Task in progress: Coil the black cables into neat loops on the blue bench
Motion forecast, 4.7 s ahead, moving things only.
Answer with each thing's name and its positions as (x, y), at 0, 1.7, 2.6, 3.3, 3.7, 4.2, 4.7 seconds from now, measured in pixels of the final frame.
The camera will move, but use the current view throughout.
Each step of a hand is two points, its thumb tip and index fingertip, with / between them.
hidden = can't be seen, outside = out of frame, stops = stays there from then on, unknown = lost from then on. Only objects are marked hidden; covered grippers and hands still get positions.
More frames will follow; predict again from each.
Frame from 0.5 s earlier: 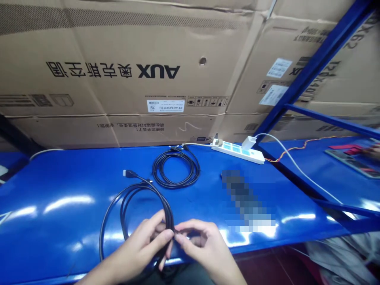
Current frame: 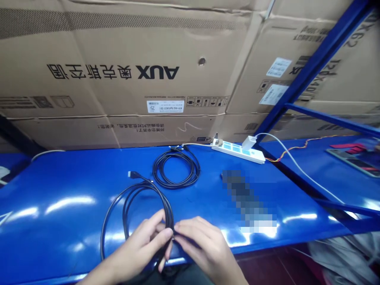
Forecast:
black HDMI cable coil: (139, 226) (141, 244) (142, 245) (141, 246) (137, 241) (139, 232) (138, 225)
left hand: (175, 229)/(173, 236) (116, 279)/(107, 266) outside/(102, 284) (130, 271)/outside (127, 283)/(99, 283) (133, 275)/(132, 275) (145, 255)/(144, 259)
right hand: (179, 237)/(170, 231) outside/(172, 268) (160, 211)/(160, 208) (154, 217)/(154, 214) (157, 209)/(151, 210) (144, 195)/(138, 195) (201, 198)/(195, 195)

